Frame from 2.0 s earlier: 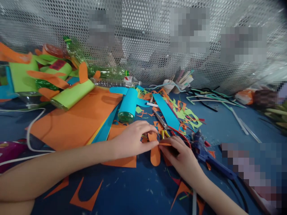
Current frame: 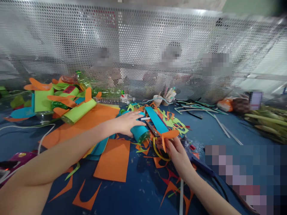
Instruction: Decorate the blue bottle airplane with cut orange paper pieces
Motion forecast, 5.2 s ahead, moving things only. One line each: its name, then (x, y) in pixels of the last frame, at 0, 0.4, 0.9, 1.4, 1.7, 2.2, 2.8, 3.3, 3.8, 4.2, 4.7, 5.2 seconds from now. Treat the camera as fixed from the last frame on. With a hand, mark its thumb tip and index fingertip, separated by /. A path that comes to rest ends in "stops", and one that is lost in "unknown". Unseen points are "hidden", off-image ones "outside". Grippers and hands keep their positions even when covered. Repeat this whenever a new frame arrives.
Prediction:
orange paper tail piece: (165, 138) (172, 136) (156, 139) (156, 140) (155, 136) (150, 124) stops
blue bottle airplane: (139, 130) (143, 134) (137, 141) (134, 138) (140, 139) stops
dark blue glue gun: (198, 162) (198, 162) (198, 162) (198, 162) (198, 162) (187, 151) (191, 154) (176, 148) (180, 145) (186, 146) (199, 143) (186, 150)
left hand: (134, 137)/(148, 125) (148, 148)/(152, 127) (146, 134)/(150, 123) (154, 142)/(156, 137) (152, 133)/(152, 133) (147, 122)/(145, 125) stops
right hand: (166, 138)/(164, 135) (173, 137)/(171, 134) (164, 140)/(160, 139) (165, 143)/(159, 138) (186, 147)/(184, 140) (192, 159)/(192, 155) (180, 156)/(180, 159) (170, 153)/(167, 156) (182, 159)/(169, 151) (187, 161)/(176, 152) (188, 152)/(186, 155) (186, 153)/(185, 146)

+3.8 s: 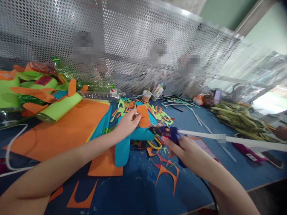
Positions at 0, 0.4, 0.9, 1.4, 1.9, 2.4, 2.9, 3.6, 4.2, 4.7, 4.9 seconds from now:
orange paper tail piece: (143, 116) (144, 117) (144, 117) (144, 117) (152, 123) (151, 125) (149, 129) (150, 130) stops
dark blue glue gun: (171, 134) (176, 134) (186, 131) (173, 138) (174, 142) stops
left hand: (141, 116)/(138, 119) (141, 116)/(138, 119) (141, 116)/(138, 119) (142, 116)/(138, 120) (142, 120)/(146, 115) (142, 129)/(146, 120) (143, 129)/(145, 118) (147, 128)/(146, 127) (147, 128)/(147, 127) (152, 128)/(151, 127) (152, 129)/(151, 128)
right hand: (173, 146)/(162, 140) (177, 146)/(167, 141) (178, 139)/(175, 142) (173, 140)/(172, 135) (155, 118)/(153, 117) (155, 124)/(156, 124) (154, 127)/(153, 127) (153, 128)/(152, 127) (157, 124)/(154, 124) (157, 124)/(153, 124) (156, 126)/(153, 126)

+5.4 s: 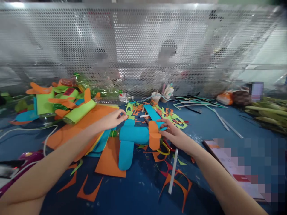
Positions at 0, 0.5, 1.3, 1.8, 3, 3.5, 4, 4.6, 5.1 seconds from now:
orange paper tail piece: (154, 134) (154, 131) (154, 125) (154, 126) (142, 112) (139, 117) (133, 105) (131, 107) (130, 107)
blue bottle airplane: (135, 134) (136, 132) (137, 128) (136, 128) (129, 118) (126, 118) (122, 110) (120, 111) (120, 111)
red and yellow handled scissors: (164, 146) (164, 146) (164, 146) (164, 146) (164, 146) (153, 129) (153, 126) (149, 128) (148, 130)
left hand: (128, 116)/(127, 116) (124, 118)/(125, 118) (127, 127)/(126, 113) (127, 127)/(127, 115) (121, 118)/(120, 108) (120, 119)/(118, 108) (114, 112)/(112, 107) (113, 112)/(109, 106) (106, 110)/(108, 108)
right hand: (159, 131)/(157, 123) (158, 126)/(156, 121) (161, 123)/(158, 117) (154, 129)/(157, 117) (156, 128)/(158, 122) (151, 138)/(153, 138) (153, 138)/(151, 136) (148, 142)/(144, 136) (147, 137)/(146, 131)

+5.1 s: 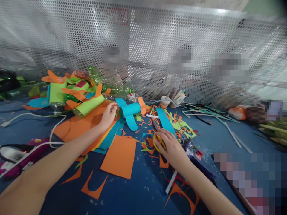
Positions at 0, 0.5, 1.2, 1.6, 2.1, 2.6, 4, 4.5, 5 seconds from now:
small orange paper sheet: (119, 156) (119, 156) (120, 156) (122, 152) (143, 148) (140, 158) (139, 158) (140, 152) (139, 151)
left hand: (116, 107)/(117, 105) (124, 112)/(126, 110) (132, 147)/(132, 140) (128, 148)/(135, 135) (144, 141)/(145, 138) (136, 149)/(139, 146) (136, 157)/(138, 146) (130, 163)/(130, 161) (129, 157)/(128, 151)
right hand: (156, 141)/(155, 135) (161, 137)/(163, 132) (161, 139)/(165, 134) (159, 139)/(160, 131) (153, 147)/(155, 134) (154, 149)/(153, 143) (150, 163)/(151, 157) (151, 165)/(149, 171) (150, 162)/(150, 157)

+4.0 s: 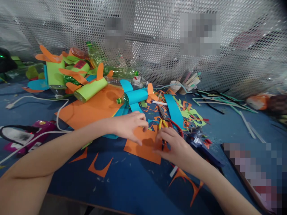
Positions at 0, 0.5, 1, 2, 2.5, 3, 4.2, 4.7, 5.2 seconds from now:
small orange paper sheet: (144, 145) (145, 138) (144, 137) (145, 137) (145, 135) (146, 137) (144, 137) (155, 126) (159, 137)
left hand: (141, 143)/(143, 132) (135, 148)/(134, 146) (134, 142)/(133, 136) (133, 141)/(139, 144) (136, 146)/(138, 142) (126, 147)/(135, 146) (130, 139)/(134, 135) (148, 111)/(149, 103) (161, 121)/(161, 120)
right hand: (155, 149)/(157, 143) (157, 151)/(155, 156) (155, 147)/(156, 143) (158, 147)/(157, 147) (147, 154)/(142, 147) (153, 158)/(151, 152) (153, 151)/(153, 144) (169, 131)/(173, 132) (168, 125)/(169, 127)

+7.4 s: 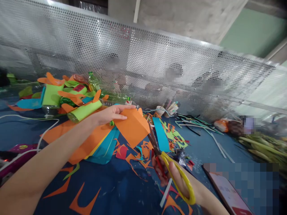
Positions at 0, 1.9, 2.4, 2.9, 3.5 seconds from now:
red and yellow handled scissors: (162, 158) (156, 160) (155, 160) stops
small orange paper sheet: (132, 127) (130, 134) (129, 134) (129, 135) (133, 141)
left hand: (128, 118)/(136, 108) (126, 124)/(137, 112) (125, 124)/(137, 114) (125, 124)/(137, 114) (127, 131)/(140, 119)
right hand: (166, 161)/(163, 177) (162, 172)/(162, 180) (161, 171)/(160, 179) (159, 170)/(160, 179) (159, 174)/(155, 182)

